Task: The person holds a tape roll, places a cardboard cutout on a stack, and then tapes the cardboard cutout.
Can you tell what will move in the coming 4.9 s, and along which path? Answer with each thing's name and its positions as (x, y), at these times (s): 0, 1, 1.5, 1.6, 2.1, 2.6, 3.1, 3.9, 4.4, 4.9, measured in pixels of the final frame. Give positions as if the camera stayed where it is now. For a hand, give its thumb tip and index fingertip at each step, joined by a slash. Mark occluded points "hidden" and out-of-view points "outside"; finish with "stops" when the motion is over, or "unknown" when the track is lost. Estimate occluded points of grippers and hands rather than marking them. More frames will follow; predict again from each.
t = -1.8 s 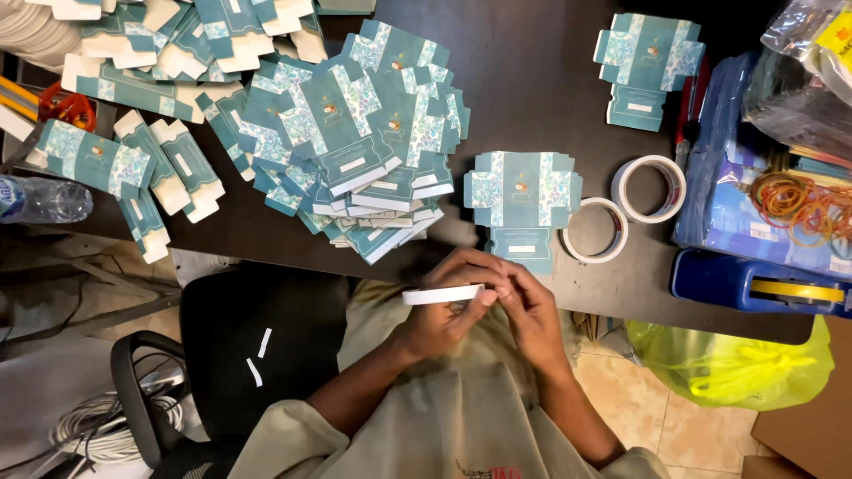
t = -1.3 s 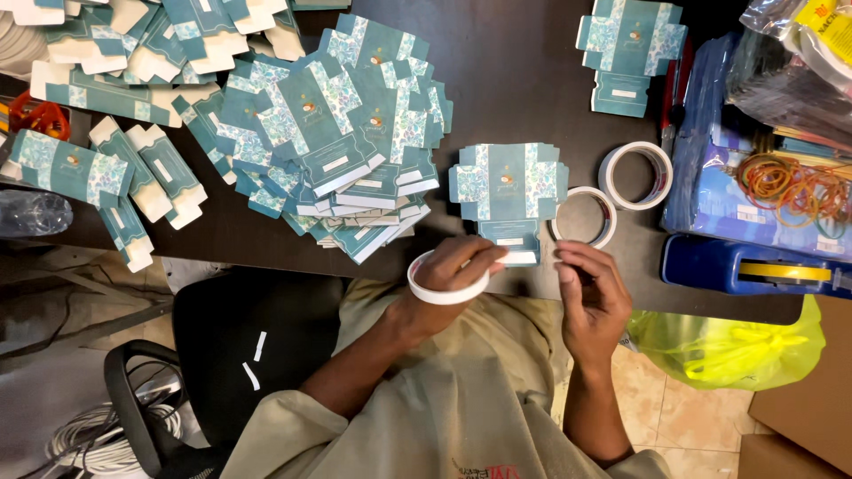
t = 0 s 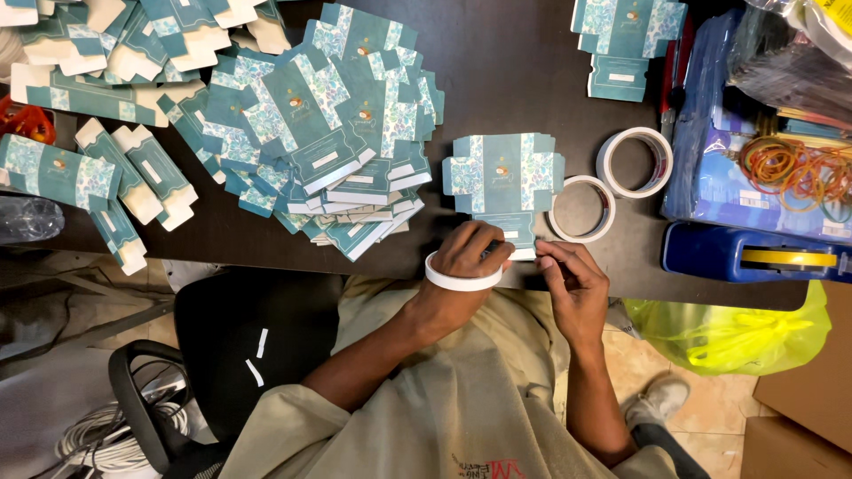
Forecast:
white tape roll: (463, 271) (456, 269) (424, 258) (424, 259) (424, 259) (423, 258) (425, 280) (416, 296) (427, 265) (296, 266)
teal cardboard cutout: (503, 188) (503, 188) (503, 188) (503, 188) (503, 188) (503, 188) (503, 188) (503, 188) (503, 191) (415, 110)
left hand: (508, 254)/(505, 251) (516, 265)/(505, 248) (473, 247)/(491, 239) (473, 248)/(492, 238) (471, 248)/(492, 238) (474, 254)/(488, 241) (457, 277)/(469, 266) (475, 291)/(472, 281) (481, 266)/(479, 243) (367, 211)/(357, 208)
right hand: (544, 255)/(540, 242) (533, 247)/(539, 243) (531, 249)/(539, 244) (532, 250)/(540, 244) (530, 249)/(540, 243) (479, 250)/(489, 227) (475, 249)/(489, 227) (474, 249)/(488, 229) (531, 248)/(509, 229) (601, 252)/(573, 237)

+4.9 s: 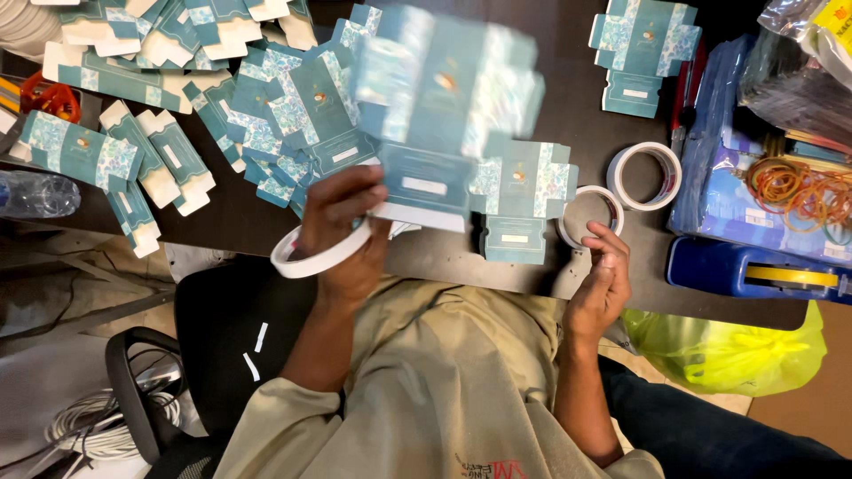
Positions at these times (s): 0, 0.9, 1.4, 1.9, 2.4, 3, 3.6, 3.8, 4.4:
white tape roll: (321, 249) (458, 278) (473, 274) (468, 272) (470, 272) (440, 248) (432, 252) (433, 254) (437, 259)
teal cardboard cutout: (442, 106) (397, 71) stops
left hand: (392, 200)/(383, 196) (518, 278)/(533, 264) (528, 250)/(526, 248) (522, 256)/(515, 250) (519, 256)/(512, 255) (493, 244)/(498, 230) (480, 243)/(498, 227) (479, 243)/(497, 228) (480, 256)/(489, 240)
right hand: (612, 257)/(585, 241) (529, 275)/(537, 261) (565, 246)/(561, 236) (556, 247)/(546, 239) (555, 246)/(546, 239) (542, 251)/(540, 240) (541, 253)/(539, 241) (541, 253)/(539, 241) (485, 246)/(498, 222)

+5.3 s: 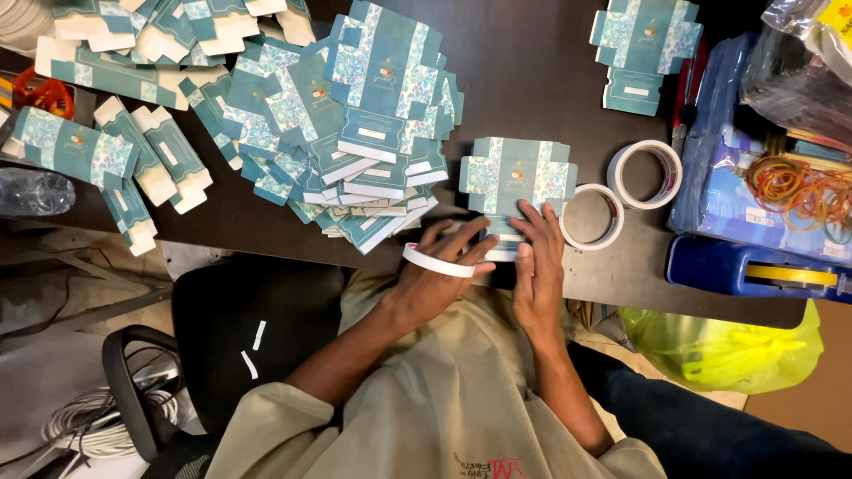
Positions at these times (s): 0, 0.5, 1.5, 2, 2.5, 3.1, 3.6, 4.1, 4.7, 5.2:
white tape roll: (439, 259) (439, 251) (348, 234) (453, 273) (461, 271) (475, 265) (476, 263) (475, 264) (474, 266) (430, 249)
teal cardboard cutout: (516, 190) (518, 191) (355, 84) stops
left hand: (494, 263)/(496, 235) (495, 253)/(488, 244) (406, 209)/(397, 175) (502, 292)/(523, 256) (518, 258)/(517, 254) (515, 252)/(516, 252) (518, 254)/(517, 253) (517, 257)/(513, 254) (515, 260)/(512, 257) (480, 243)/(493, 233)
right hand: (525, 245)/(509, 220) (583, 247)/(560, 230) (560, 251)/(547, 242) (510, 276)/(504, 262) (537, 269)/(552, 253) (556, 251)/(539, 242) (552, 249)/(538, 241) (551, 249)/(538, 241) (540, 249)/(536, 240) (538, 246)/(535, 239)

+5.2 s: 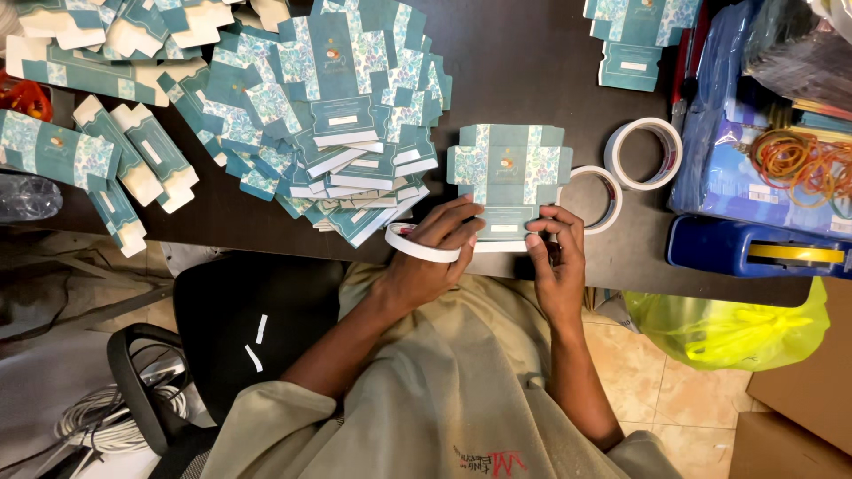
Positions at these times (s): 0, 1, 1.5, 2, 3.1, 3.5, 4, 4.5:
white tape roll: (422, 242) (416, 246) (418, 248) (421, 248) (441, 286) (445, 294) (431, 251) (436, 240)
left hand: (472, 234)/(486, 223) (467, 234)/(485, 223) (466, 233)/(484, 223) (469, 238)/(483, 225) (491, 302)/(487, 288) (499, 309)/(492, 296) (485, 255)/(474, 241) (480, 258)/(474, 255)
right hand: (533, 234)/(530, 226) (532, 235)/(531, 226) (528, 236)/(532, 229) (479, 235)/(488, 215) (491, 240)/(506, 207) stops

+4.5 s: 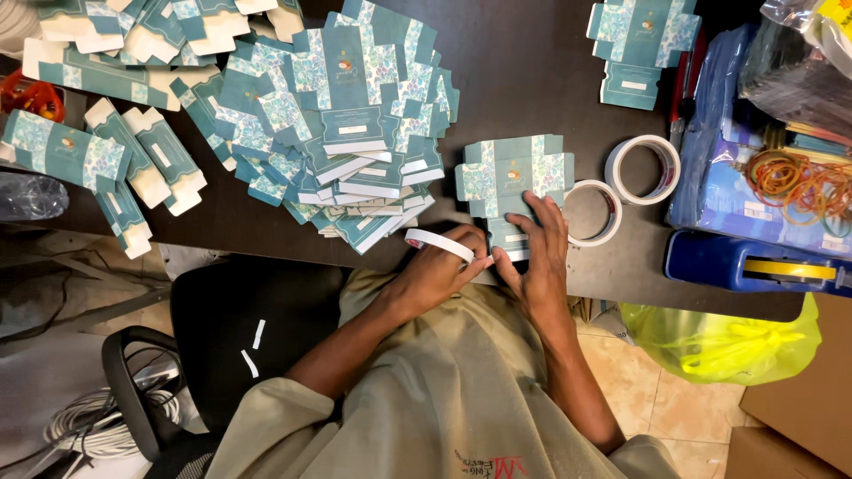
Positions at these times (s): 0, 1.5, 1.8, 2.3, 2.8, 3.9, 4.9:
white tape roll: (439, 245) (404, 250) (406, 238) (426, 239) (282, 196) (440, 259) (426, 247)
teal cardboard cutout: (515, 190) (515, 190) (513, 187) (523, 184) (372, 119) (335, 122) (335, 122)
left hand: (483, 263)/(477, 260) (447, 234)/(451, 234) (437, 254)/(438, 199) (485, 244)/(484, 250) (357, 170)/(340, 190) (506, 257)/(509, 253) (461, 260)/(473, 222)
right hand: (491, 248)/(509, 216) (492, 267)/(504, 216) (503, 264)/(507, 221) (535, 255)/(531, 223) (559, 251)/(552, 236) (534, 264)/(536, 249) (551, 232)/(552, 210)

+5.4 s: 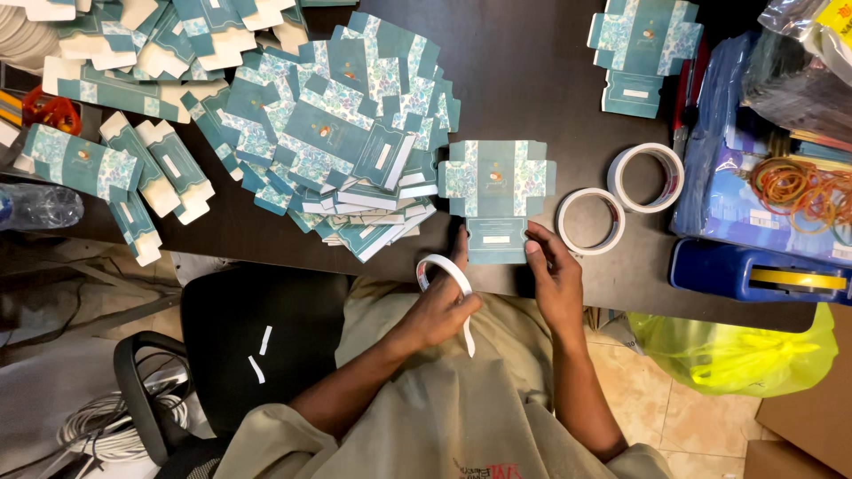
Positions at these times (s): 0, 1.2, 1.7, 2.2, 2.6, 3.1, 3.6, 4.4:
white tape roll: (443, 279) (420, 278) (418, 281) (441, 285) (487, 344) (510, 309) (454, 288) (479, 271)
left hand: (478, 303)/(467, 230) (481, 271)/(475, 238) (483, 273)/(478, 240) (468, 287)/(484, 232) (499, 288)/(545, 311) (552, 363)/(573, 350) (517, 303)/(529, 293) (522, 259)/(523, 256)
right hand: (531, 241)/(530, 222) (522, 272)/(540, 233) (537, 265)/(557, 240) (516, 294)/(506, 281) (512, 311)/(490, 284) (511, 290)/(491, 281) (528, 292)/(535, 283) (560, 260)/(551, 249)

